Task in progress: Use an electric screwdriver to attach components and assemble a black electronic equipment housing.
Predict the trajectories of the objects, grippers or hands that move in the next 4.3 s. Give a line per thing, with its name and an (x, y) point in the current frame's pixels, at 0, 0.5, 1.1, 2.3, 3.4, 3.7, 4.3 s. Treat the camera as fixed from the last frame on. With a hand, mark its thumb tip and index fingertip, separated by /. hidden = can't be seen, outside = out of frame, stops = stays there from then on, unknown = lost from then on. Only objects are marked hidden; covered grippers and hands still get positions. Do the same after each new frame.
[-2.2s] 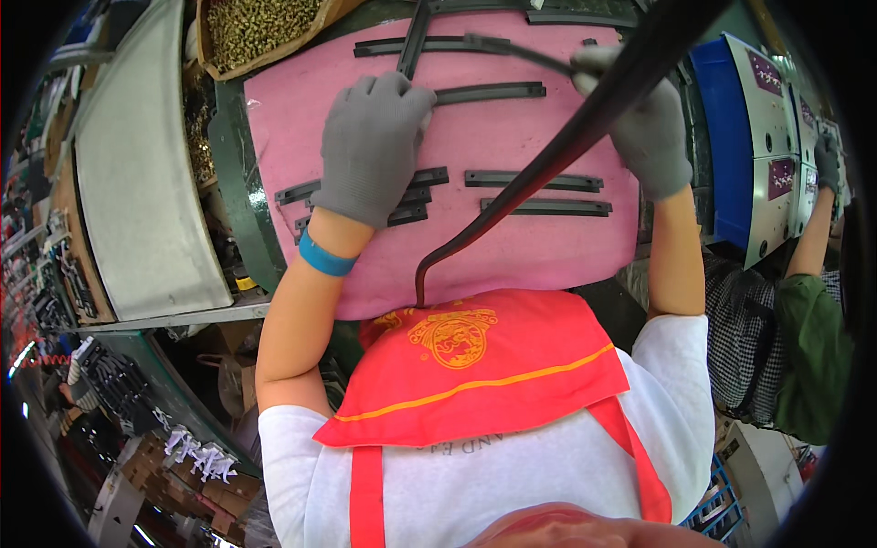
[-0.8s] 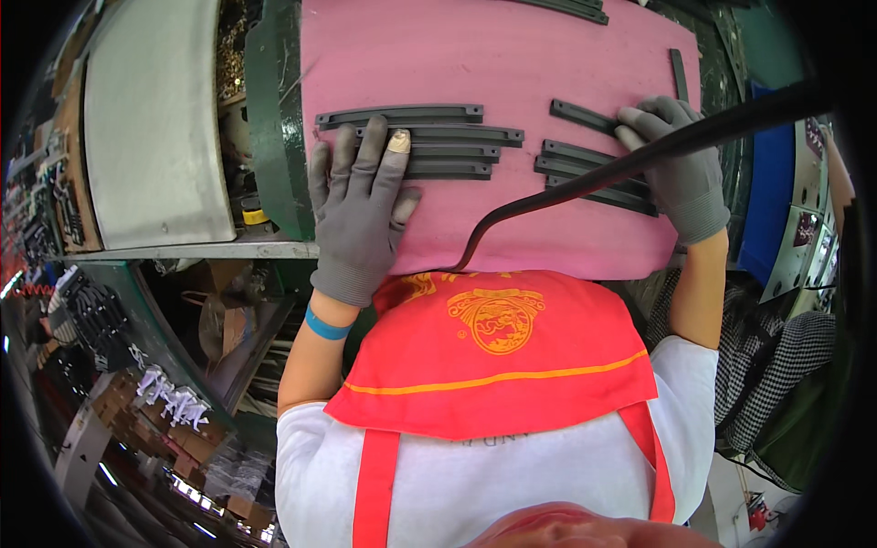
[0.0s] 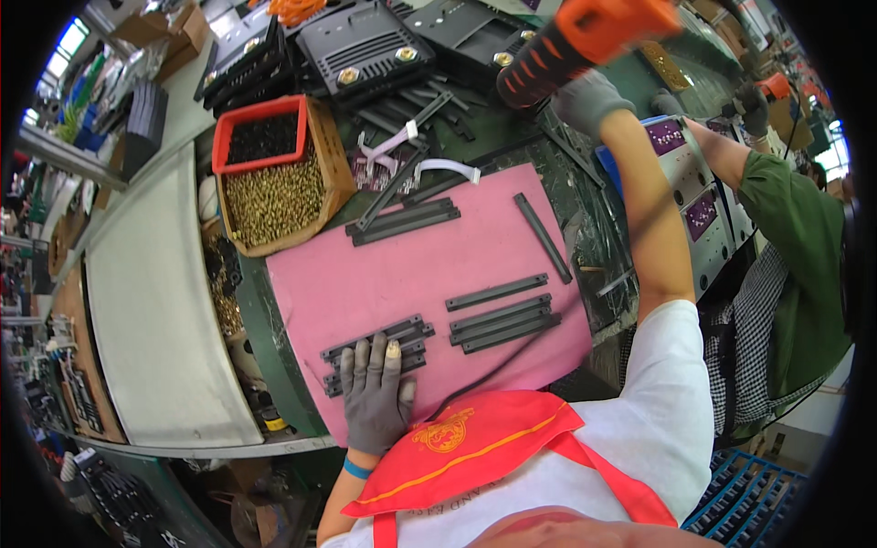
orange and black electric screwdriver: (582, 41) (582, 41) (582, 41) (582, 41) (584, 149) (600, 135) (631, 178)
black housing panel with brass terminals: hidden hidden (599, 328) (476, 314) stops
black housing panel with brass terminals: (473, 34) (505, 58) (630, 250) (343, 343) (354, 341) stops
left hand: (411, 378)/(388, 344) (395, 376)/(376, 344) (436, 326)/(444, 302) (263, 318)/(270, 307) (292, 147)/(292, 130) (280, 98)/(278, 98) (352, 270)/(374, 256)
right hand: (560, 96)/(540, 82) (543, 82)/(520, 61) (637, 305)/(634, 295) (498, 378)/(478, 358) (517, 188)/(624, 149) (525, 187)/(631, 144) (589, 215)/(580, 191)

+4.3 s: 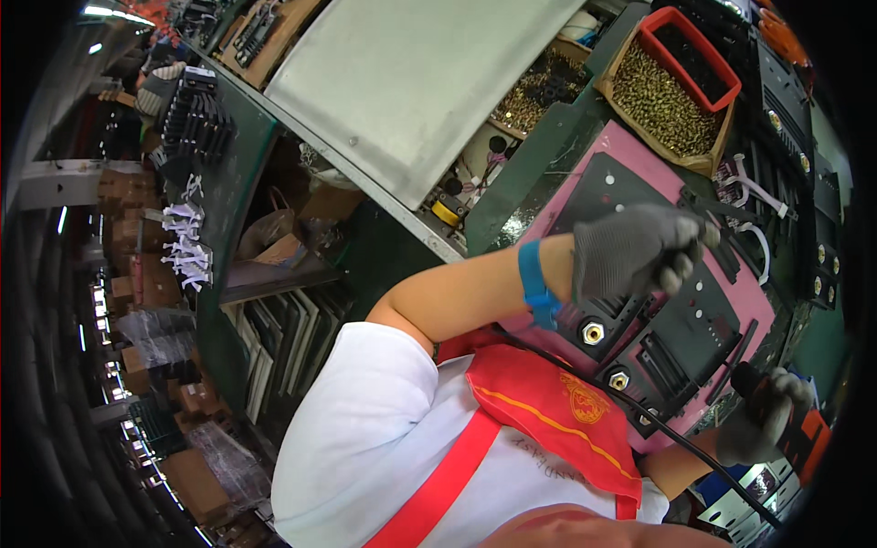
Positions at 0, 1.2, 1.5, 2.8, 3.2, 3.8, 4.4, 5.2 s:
orange and black electric screwdriver: (784, 418) (707, 517) (732, 512) (767, 448) (763, 445) (737, 500) (722, 505) (708, 518)
black housing panel with brass terminals: (678, 345) (678, 345) (678, 345) (684, 357) (691, 371) (711, 365) stops
left hand: (694, 225)/(711, 241) (700, 331)/(689, 361) (654, 386)/(653, 382) (623, 413)/(639, 411) (688, 365)/(708, 344) (703, 361)/(705, 366) (709, 353)/(695, 375) (710, 355)/(700, 388)
right hand: (783, 403)/(794, 386) (722, 477)/(729, 483) (705, 499)/(710, 505) (692, 497)/(695, 502) (702, 485)/(704, 489) (712, 480)/(714, 483) (726, 471)/(727, 472) (730, 462)/(730, 463)

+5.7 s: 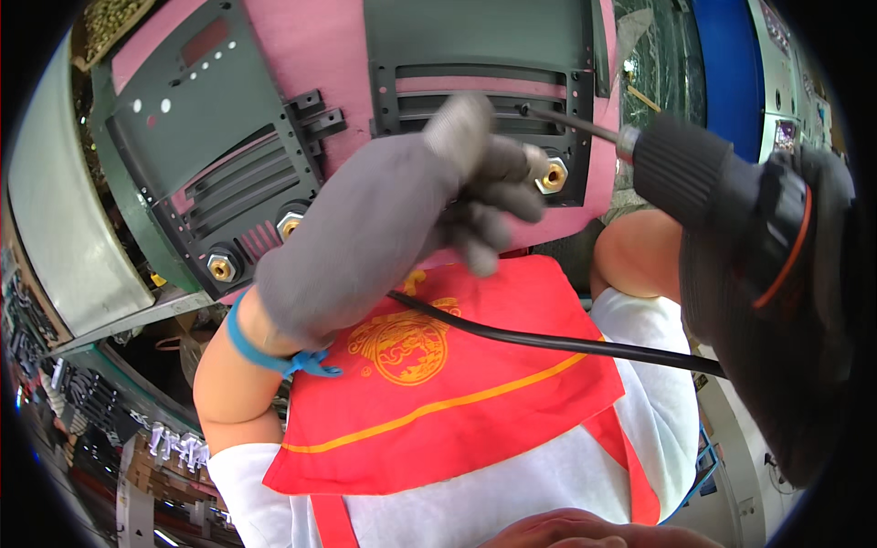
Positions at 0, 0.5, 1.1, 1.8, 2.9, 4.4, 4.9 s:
orange and black electric screwdriver: (756, 216) (739, 146) (730, 145) (711, 154) (765, 236) (715, 182) (687, 176)
black housing panel with brass terminals: (482, 62) (478, 80) (478, 86) (481, 90) (488, 57) (475, 87) (476, 91)
left hand: (486, 110)/(532, 165) (457, 238)/(474, 216) (454, 235)/(468, 219) (462, 234)/(472, 208) (474, 58)/(535, 99) (449, 238)/(465, 220) (449, 247)/(463, 226)
right hand: (738, 189)/(732, 180) (724, 195)/(720, 190) (711, 201)/(705, 200) (713, 190)/(702, 190) (788, 173)/(765, 172) (741, 212)/(721, 225) (751, 225)/(728, 237)

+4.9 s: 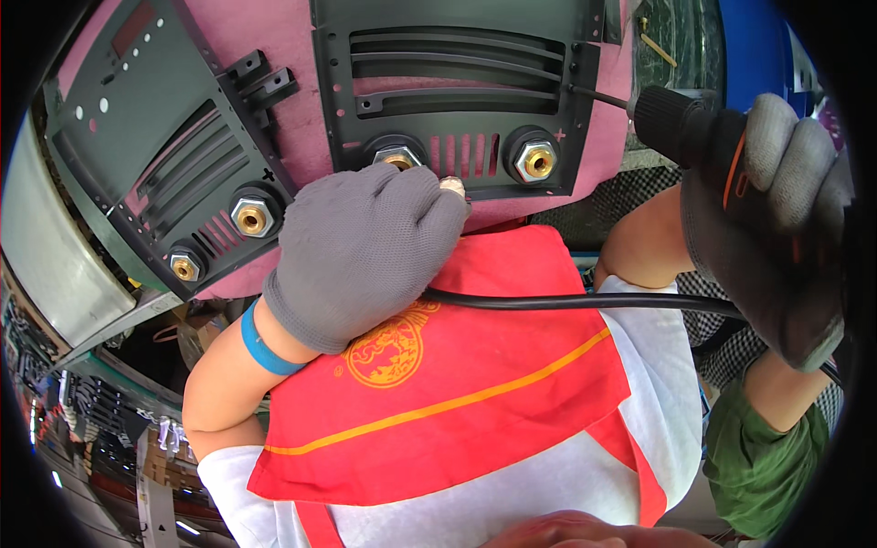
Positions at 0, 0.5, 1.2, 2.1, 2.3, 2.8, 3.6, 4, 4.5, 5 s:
orange and black electric screwdriver: (729, 148) (797, 220) hidden (759, 198) (750, 184) (735, 179) (806, 248) hidden hidden hidden
black housing panel with brass terminals: (459, 34) outside outside (480, 37) (481, 40) (482, 48) outside stops
black housing panel with brass terminals: (164, 134) (164, 134) (164, 134) (164, 134) (164, 134) (164, 134) (164, 134) (164, 134) (164, 134) (229, 92)
left hand: (434, 219)/(450, 194) (440, 29)/(500, 28) outside/(533, 73) (454, 223)/(484, 186) (459, 219)/(484, 187) (463, 219)/(484, 192) (232, 114)/(297, 43) (81, 182)/(176, 124) (68, 197)/(169, 145) (267, 281)/(251, 257)

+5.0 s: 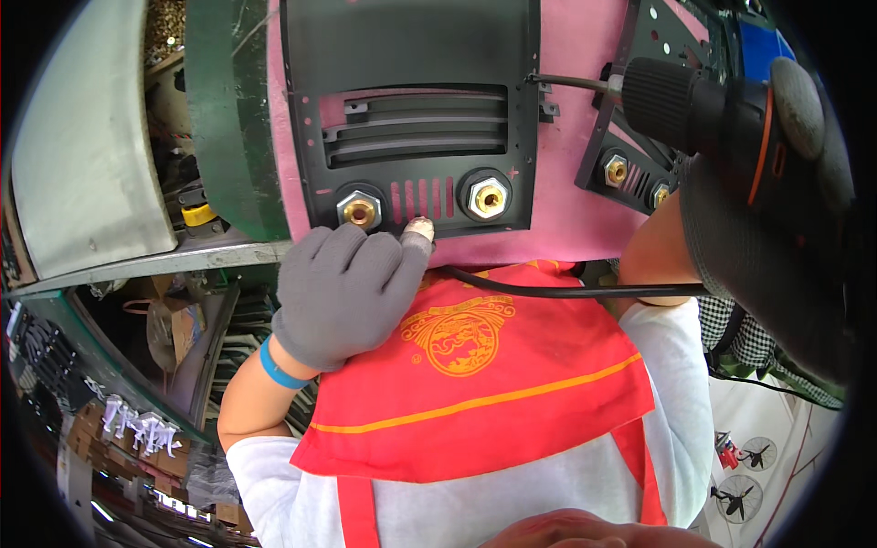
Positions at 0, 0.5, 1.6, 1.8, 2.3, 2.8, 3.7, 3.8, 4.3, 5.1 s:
orange and black electric screwdriver: (747, 126) (712, 112) (653, 82) (644, 86) (752, 173) (764, 206) (752, 218) (744, 206) (730, 156) (688, 143)
black housing panel with brass terminals: (414, 85) (432, 83) (469, 104) (473, 104) (433, 61) (433, 61) (433, 61) (433, 61) (448, 85) (444, 92)
left hand: (401, 257)/(417, 228) (412, 252)/(429, 221) (454, 86)/(463, 34) (460, 91)/(473, 35) (479, 90)/(519, 81) (469, 41)/(529, 108) (508, 76)/(544, 121) (487, 113)/(497, 123) (420, 245)/(441, 221) (413, 249)/(432, 230)
right hand: (825, 266)/(813, 214) (778, 178)/(765, 159) (723, 73)/(718, 79) (706, 60)/(706, 67) (821, 169)/(821, 174) unknown

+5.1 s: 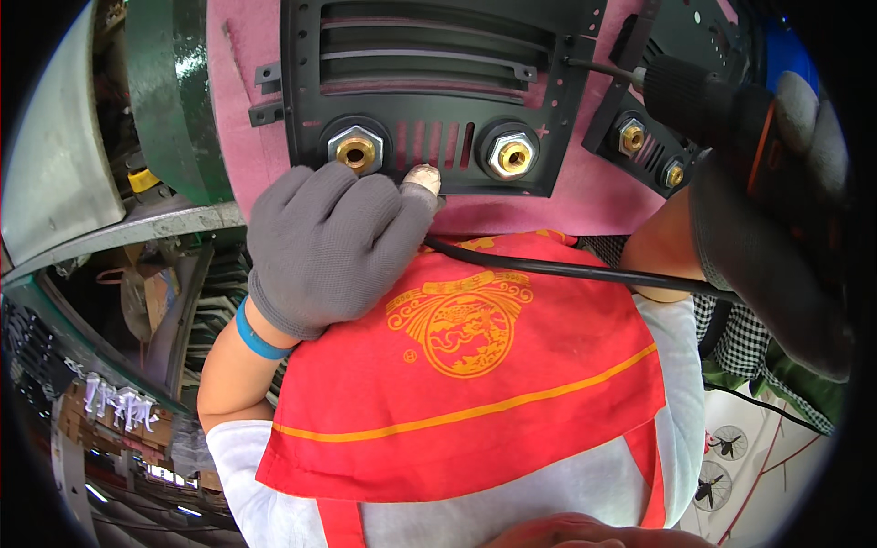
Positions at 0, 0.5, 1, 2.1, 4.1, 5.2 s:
orange and black electric screwdriver: (747, 123) (730, 122) hidden hidden (788, 181) (810, 248)
black housing panel with brass terminals: (436, 21) (439, 17) outside stops
left hand: (389, 210)/(412, 188) (420, 203)/(430, 176) outside outside/(558, 59) (402, 80)/(465, 30) (488, 3)/(526, 48)
right hand: (816, 326)/(818, 273) (840, 283)/(840, 241) unknown

